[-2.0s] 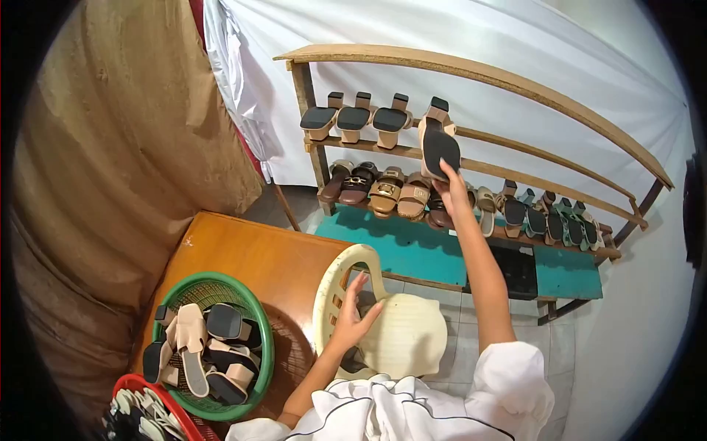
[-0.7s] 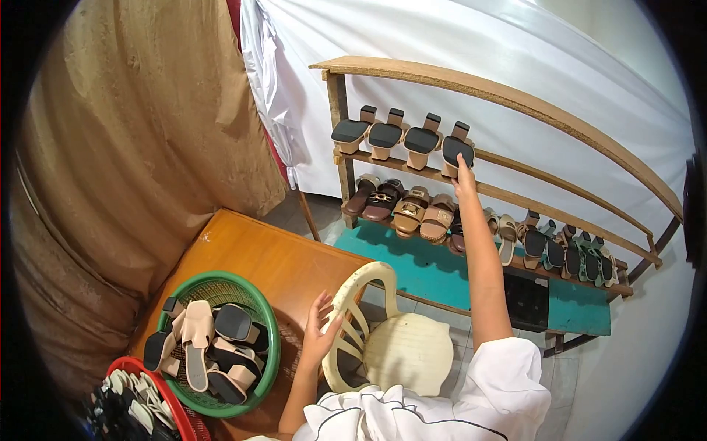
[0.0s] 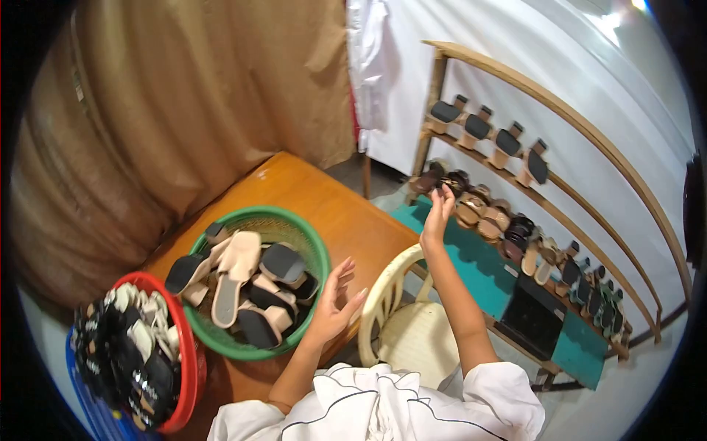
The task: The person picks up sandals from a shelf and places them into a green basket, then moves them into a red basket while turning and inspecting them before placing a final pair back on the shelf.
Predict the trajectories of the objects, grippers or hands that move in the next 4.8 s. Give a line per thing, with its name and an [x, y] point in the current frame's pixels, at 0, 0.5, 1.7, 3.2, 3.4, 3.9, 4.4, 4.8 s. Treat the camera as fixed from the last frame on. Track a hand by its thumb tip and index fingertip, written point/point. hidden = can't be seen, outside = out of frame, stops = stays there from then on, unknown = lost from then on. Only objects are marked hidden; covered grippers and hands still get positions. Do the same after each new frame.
cream block-heel sandal pair with black soles: [197, 266] [197, 266] [193, 267] [188, 264] [183, 264] [212, 236] [248, 242] [243, 241]
left hand: [364, 294]/[348, 260] [233, 309]/[211, 289] [199, 286]/[158, 276] [195, 281]/[156, 283] [197, 286]/[167, 295] [187, 301]/[153, 292] [244, 264]/[235, 238] [256, 278]/[236, 247]
right hand: [435, 191]/[441, 186] [268, 259]/[273, 238] [273, 271]/[282, 250] [204, 268]/[192, 253] [191, 264]/[176, 246] [214, 229]/[198, 221] [257, 228]/[236, 215] [296, 310]/[295, 276]

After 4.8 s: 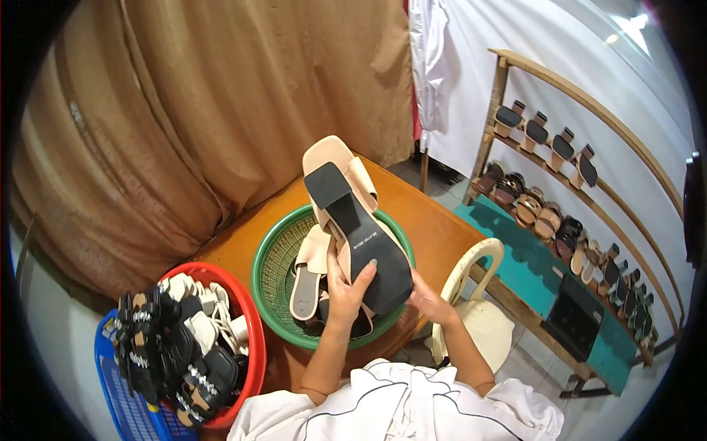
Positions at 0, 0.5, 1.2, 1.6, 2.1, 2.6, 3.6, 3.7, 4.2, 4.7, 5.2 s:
cream block-heel sandal pair with black soles: [356, 228] [426, 253] [574, 250] [617, 206] [607, 190] stops
beige slide sandal with grey insole: [310, 270] [310, 270] [310, 270] [310, 270] [310, 270] [310, 270] [310, 270] [310, 270] [310, 270] [315, 263] [273, 248]
left hand: [374, 264]/[344, 234] [443, 305]/[411, 266] [563, 287]/[561, 250] [574, 272]/[571, 241] [575, 266]/[570, 237] [571, 267]/[563, 241] [507, 265]/[490, 236] [477, 267]/[455, 240] [293, 320]/[270, 311] [325, 291]/[295, 267] [283, 266]/[253, 252]
right hand: [406, 294]/[398, 264] [438, 328]/[448, 290] [560, 300]/[568, 282] [623, 223]/[618, 219] [616, 192]/[609, 197] [614, 191]/[607, 193] [514, 234]/[529, 224] [480, 244]/[498, 226] [375, 290]/[375, 266] [365, 258]/[375, 242] [354, 239]/[360, 246]

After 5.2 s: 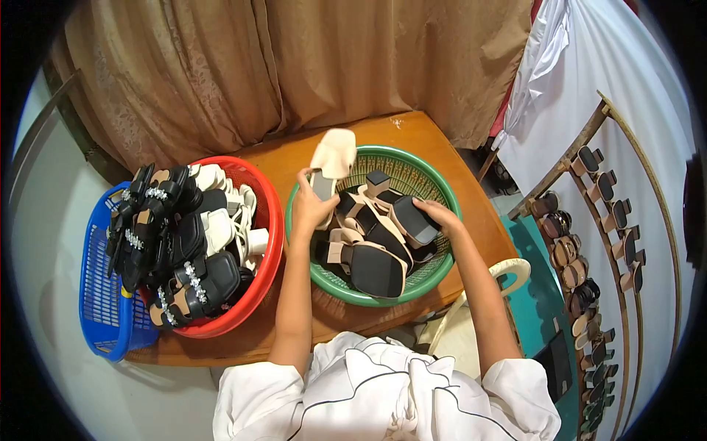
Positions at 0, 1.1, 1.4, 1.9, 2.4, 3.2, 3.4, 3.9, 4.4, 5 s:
beige block-heel sandal pair with black soles: [402, 212] [423, 207] [446, 221] [521, 260] [599, 320] [642, 301] stops
beige slide sandal with grey insole: [328, 173] [330, 187] stops
left hand: [336, 194]/[310, 168] [332, 198]/[318, 185] [399, 215]/[382, 188] [523, 282]/[514, 235] [599, 326]/[607, 286] [621, 319]/[639, 296] [622, 310]/[641, 290] [621, 311]/[639, 291] [598, 303]/[612, 276] [459, 272]/[454, 245]
right hand: [414, 198]/[413, 208] [452, 223]/[452, 205] [473, 243]/[474, 223] [536, 291]/[540, 272] [603, 342]/[607, 334] [651, 306]/[645, 308] [649, 300]/[643, 303] [647, 308]/[641, 310] [608, 294]/[619, 295] [500, 266]/[504, 248]

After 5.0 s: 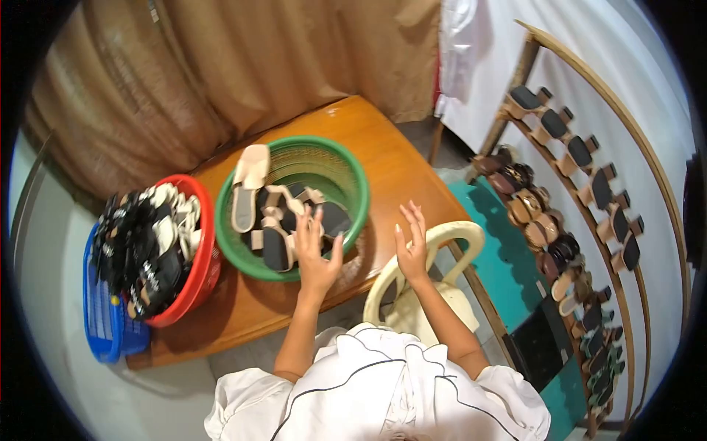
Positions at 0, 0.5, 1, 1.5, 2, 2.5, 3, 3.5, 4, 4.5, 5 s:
beige block-heel sandal pair with black soles: [274, 246] [274, 246] [273, 221] [275, 224] [274, 226] [264, 228] [275, 230] [268, 238] [318, 243] [420, 254] [561, 294]
left hand: [338, 238]/[319, 211] [285, 265]/[254, 241] [266, 214]/[247, 183] [283, 257]/[261, 204] [278, 243]/[245, 210] [207, 254]/[207, 227] [205, 254]/[204, 231] [203, 261]/[199, 236] [230, 237]/[223, 228] [405, 251]/[376, 202] [545, 278]/[542, 230]
right hand: [397, 229]/[401, 209] [314, 278]/[314, 252] unknown

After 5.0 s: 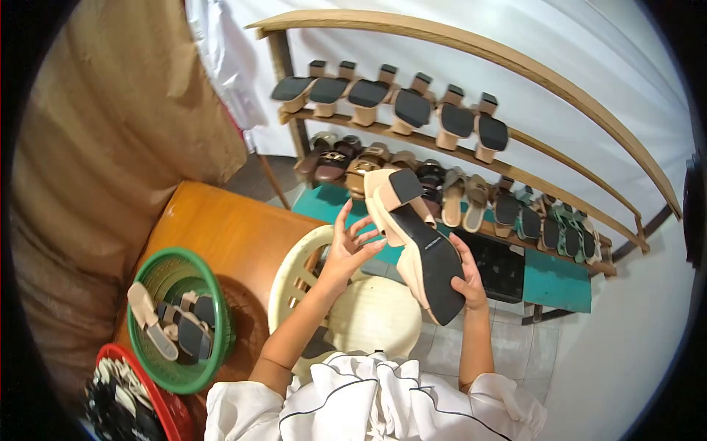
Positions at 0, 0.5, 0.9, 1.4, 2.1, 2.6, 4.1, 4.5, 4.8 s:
beige block-heel sandal pair with black soles: [415, 244] [540, 185] [532, 143] [524, 142] [523, 145] [523, 151] stops
left hand: [380, 245]/[350, 203] [468, 196]/[468, 148] [465, 185]/[471, 139] unknown
right hand: [452, 282]/[452, 235] [562, 215]/[568, 191] [547, 148]/[549, 140] [538, 143]/[538, 139] [538, 147]/[540, 148] [446, 169]/[469, 148] [174, 321]/[183, 309] [174, 329]/[190, 315] [168, 343]/[183, 328]

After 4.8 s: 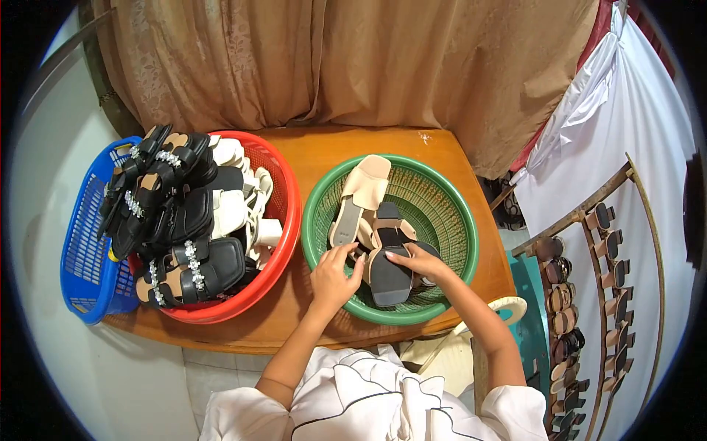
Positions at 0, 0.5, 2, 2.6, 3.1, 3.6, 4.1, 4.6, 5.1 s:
beige block-heel sandal pair with black soles: [387, 259] [408, 265] [414, 268] [415, 270] [396, 265] [430, 263] [541, 338] [563, 412] [603, 430]
left hand: [360, 259]/[354, 247] [367, 256]/[352, 238] [386, 258]/[376, 237] [366, 247]/[394, 238] [404, 270]/[405, 256] [436, 275]/[438, 258] [545, 350]/[550, 338] [563, 423]/[565, 415] [575, 425]/[588, 407]
right hand: [387, 253]/[395, 249] [428, 258]/[421, 255] [439, 305]/[451, 272] [464, 288]/[460, 261] [424, 271]/[423, 259] [458, 320]/[458, 289] [525, 384]/[533, 365] [544, 438]/[547, 428] outside/[596, 436]

